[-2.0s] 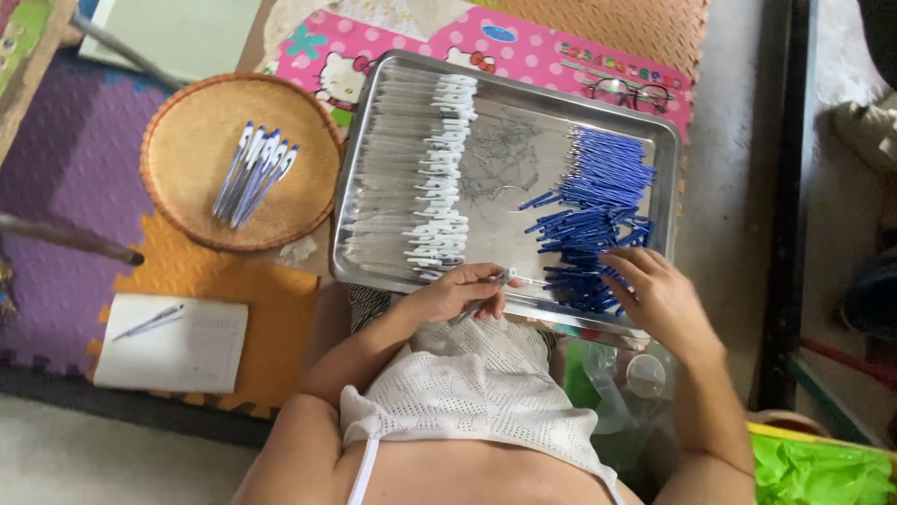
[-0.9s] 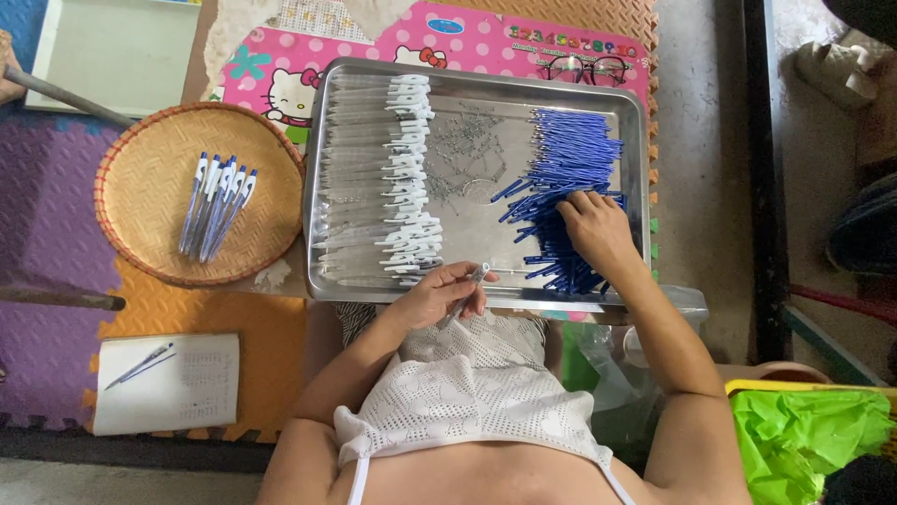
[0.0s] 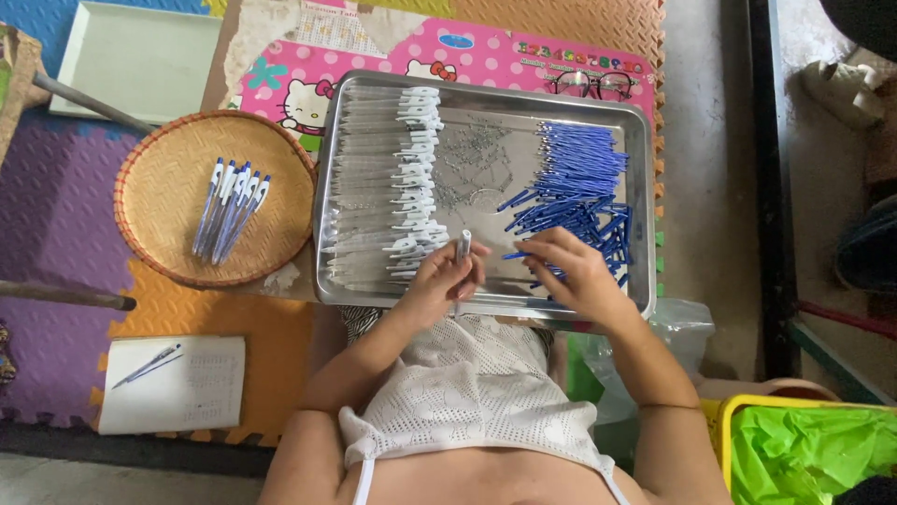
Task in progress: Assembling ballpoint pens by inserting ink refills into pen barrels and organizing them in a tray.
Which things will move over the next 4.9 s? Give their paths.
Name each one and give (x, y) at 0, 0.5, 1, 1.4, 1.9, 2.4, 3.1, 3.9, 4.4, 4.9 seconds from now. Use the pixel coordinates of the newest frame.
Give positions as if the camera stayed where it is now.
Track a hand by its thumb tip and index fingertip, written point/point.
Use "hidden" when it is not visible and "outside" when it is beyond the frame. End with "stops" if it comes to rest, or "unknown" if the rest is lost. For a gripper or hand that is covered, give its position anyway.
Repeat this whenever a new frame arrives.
clear pen barrel with white clip: (461, 261) (461, 258) (466, 250) (469, 253) (480, 262) (488, 267) (509, 263) (522, 255) (516, 257) (510, 255)
dark blue pen plunger: (524, 255) (516, 265) (524, 217) (524, 220) (521, 240) hidden hidden hidden hidden hidden
left hand: (472, 264)/(487, 254) (484, 268)/(486, 259) (483, 260)/(499, 249) (485, 258)/(496, 244) (494, 266)/(505, 255) (493, 270)/(504, 256) (500, 283)/(510, 293) (514, 283)/(535, 282) (512, 284)/(532, 287) (508, 281)/(527, 283)
right hand: (533, 261)/(521, 249) (520, 261)/(510, 252) (537, 210)/(530, 201) (538, 210)/(525, 206) (522, 231)/(515, 230) (516, 245)/(508, 246) (533, 267)/(542, 230) (553, 219)/(541, 218) (546, 221)/(545, 219) (537, 229)/(525, 218)

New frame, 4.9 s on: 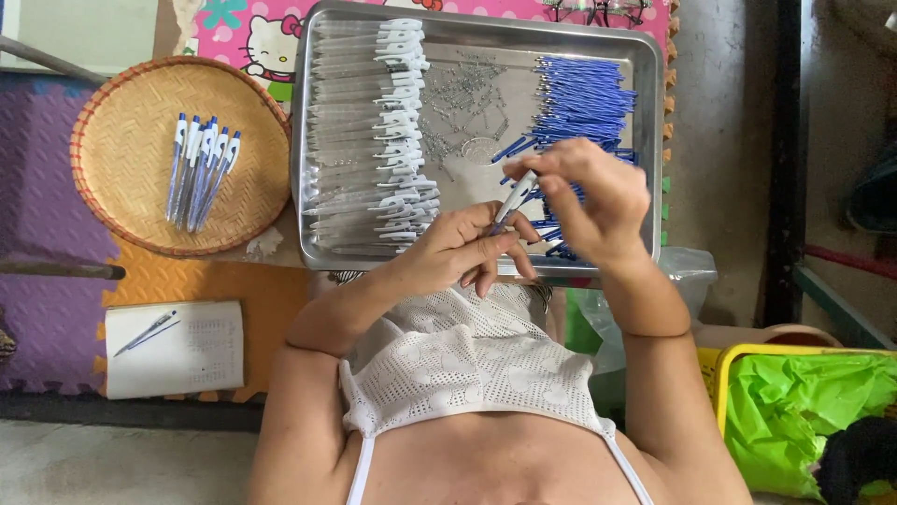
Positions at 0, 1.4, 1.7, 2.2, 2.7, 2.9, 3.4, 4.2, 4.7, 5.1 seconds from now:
clear pen barrel with white clip: (509, 208) (514, 239) (301, 143) (204, 158) hidden hidden hidden hidden hidden hidden
left hand: (506, 237)/(528, 238) (494, 263)/(505, 254) (307, 157)/(301, 139) (252, 165)/(237, 160) (366, 270)/(366, 247) (370, 276)/(369, 252) (377, 282)/(374, 254) (360, 324)/(363, 322) (466, 109)/(464, 112) (463, 105)/(467, 102)
right hand: (539, 177)/(525, 164) (491, 250)/(508, 198) (561, 220)/(591, 163) (557, 214)/(587, 164) (553, 216)/(579, 168) (550, 214)/(576, 168) (542, 221)/(567, 173) (573, 194)/(575, 166) (606, 94)/(603, 95) (613, 108)/(616, 100)

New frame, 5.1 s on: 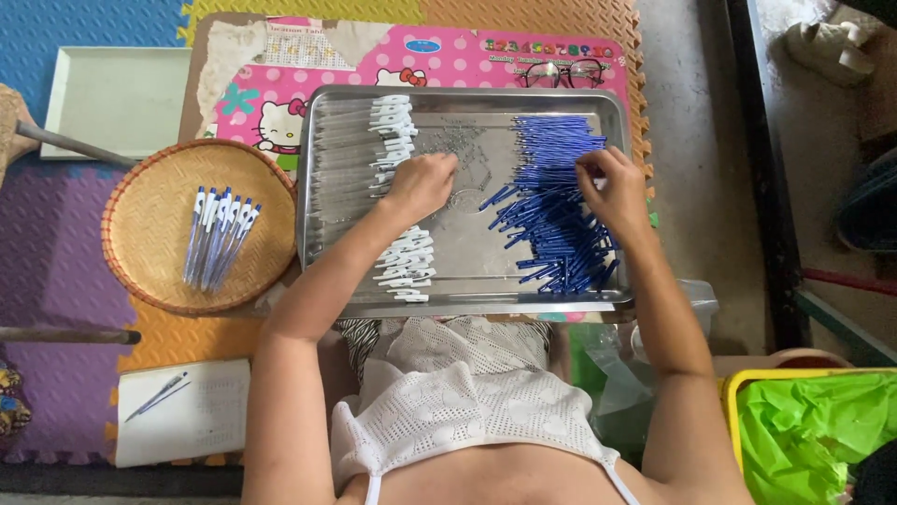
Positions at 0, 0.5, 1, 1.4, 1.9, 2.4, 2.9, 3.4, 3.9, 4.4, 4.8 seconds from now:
thin blue ink refill: (572, 164) (570, 214) (598, 238) (595, 246) (591, 259) (562, 255) (554, 258) (523, 253) (520, 257) (535, 252) (543, 238)
left hand: (446, 174)/(449, 171) (464, 192)/(464, 188) (457, 208)/(455, 206) (405, 199)/(408, 188) (466, 246)/(456, 234) (490, 248)/(492, 239) (488, 253)/(490, 245) (503, 262)/(506, 258) (452, 241)/(460, 221) (375, 205)/(382, 191) (374, 189)/(389, 169)
right hand: (576, 169)/(578, 162) (588, 219)/(588, 209) (617, 242)/(616, 233) (619, 250)/(612, 243) (620, 243)/(605, 239) (604, 255)/(590, 248) (588, 260)/(574, 253) (542, 250)/(525, 248) (538, 252)/(527, 242) (558, 248)/(547, 237) (567, 236)/(555, 227)

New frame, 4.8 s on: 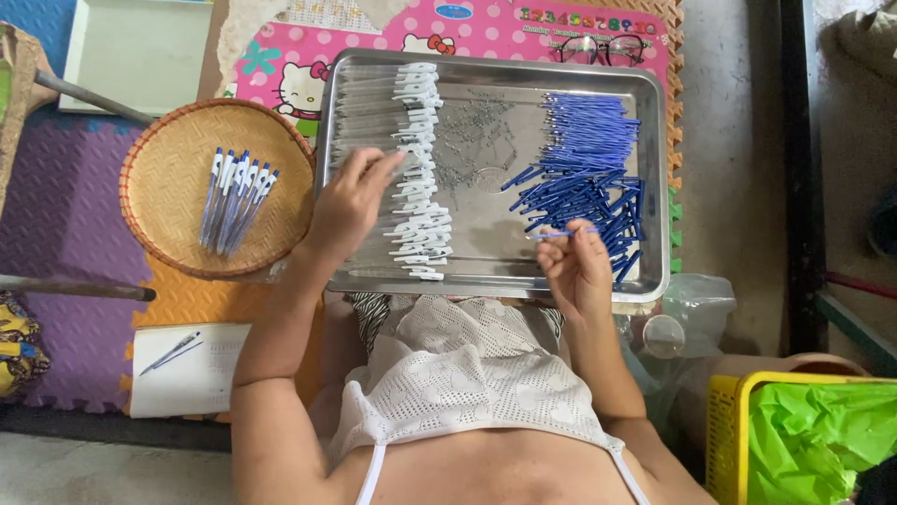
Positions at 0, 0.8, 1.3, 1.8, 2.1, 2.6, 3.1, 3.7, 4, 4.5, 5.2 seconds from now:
thin blue ink refill: (561, 234) (532, 262) hidden hidden hidden hidden hidden hidden hidden hidden hidden
clear pen barrel with white clip: (385, 166) (477, 285) (479, 270) (473, 276) (474, 278) (499, 273) (496, 292) (507, 305) (512, 303) (521, 291) (524, 291)
dark blue pen plunger: hidden hidden hidden hidden (601, 227) (540, 272) (559, 272) (566, 267) (558, 269) (556, 260) (554, 239)
left hand: (388, 173)/(405, 154) (459, 283)/(483, 267) (472, 273)/(482, 259) (467, 274)/(481, 260) (469, 275)/(483, 260) (496, 276)/(507, 257) (488, 292)/(505, 278) (501, 307)/(519, 292) (504, 305)/(521, 291) (511, 296)/(523, 284) (517, 306)/(540, 282)
right hand: (586, 235)/(574, 224) (523, 264)/(520, 251) (507, 262)/(498, 231) (592, 241)/(590, 231) (595, 241)/(594, 226) (538, 281)/(541, 271) (582, 267)/(569, 258) (581, 265)/(566, 250) (566, 268)/(552, 254) (563, 261)/(547, 258) (561, 248)/(545, 223)

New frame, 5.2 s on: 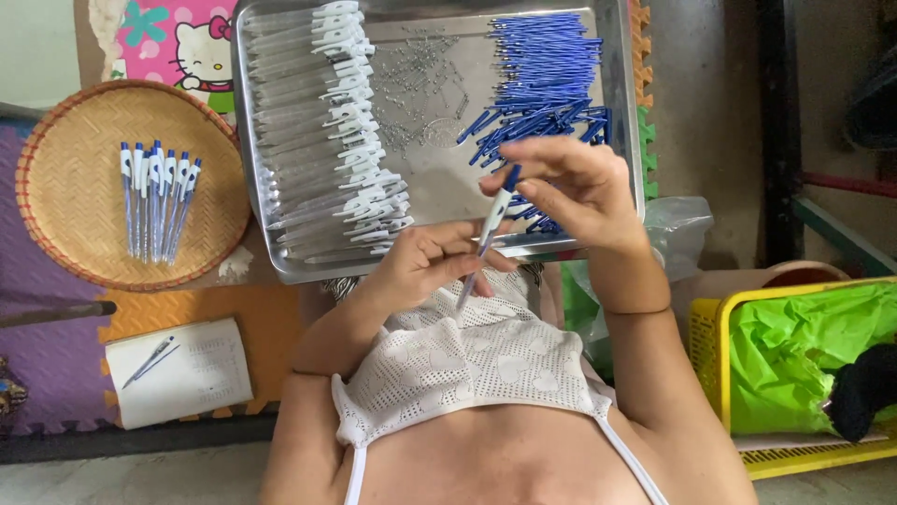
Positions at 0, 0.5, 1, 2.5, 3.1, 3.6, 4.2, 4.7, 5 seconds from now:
clear pen barrel with white clip: (484, 243) (482, 218) (466, 223) (473, 230) (148, 242) outside (72, 145) (53, 148) (53, 148)
left hand: (478, 259)/(503, 227) (474, 255)/(490, 224) (455, 233)/(468, 216) (458, 234)/(470, 215) (216, 211)/(186, 212) outside (93, 132)/(68, 124) (372, 23)/(387, 4) outside
right hand: (521, 188)/(499, 159) (503, 205)/(495, 151) (465, 236)/(449, 209) (513, 227)/(485, 205) (526, 198)/(537, 139) (521, 198)/(542, 141) (561, 299)/(619, 338) (557, 48)/(548, 2) (576, 30)/(566, 5)

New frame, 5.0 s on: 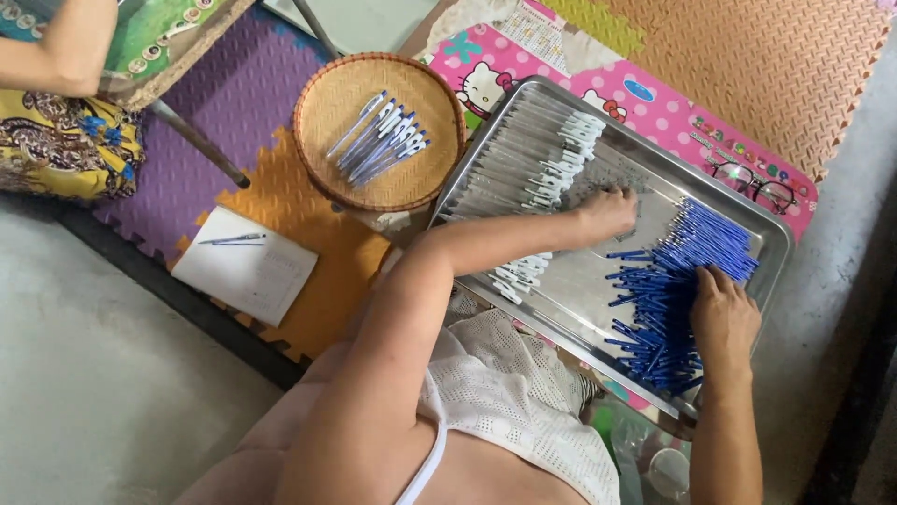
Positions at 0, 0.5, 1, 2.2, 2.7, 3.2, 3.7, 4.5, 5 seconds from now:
thin blue ink refill: hidden (706, 286) (634, 309) (630, 358) (624, 351) (639, 350) (629, 305) hidden hidden
clear pen barrel with white clip: hidden hidden hidden hidden hidden (521, 173) (552, 231) (490, 265) (205, 44)
left hand: (610, 207)/(622, 198) (616, 208)/(617, 217) (616, 276)/(632, 265) (595, 341)/(601, 337) (594, 342)/(613, 319) (527, 188)/(538, 184) (553, 236)/(572, 235) (500, 274)/(519, 264) (191, 29)/(178, 4)
right hand: (704, 287)/(703, 268) (718, 297)/(722, 290) (644, 333)/(651, 325) (654, 367)/(634, 358) (645, 358)/(630, 346) (660, 356)/(646, 341) (642, 313)/(623, 297) (563, 329)/(588, 277) (679, 349)/(707, 318)

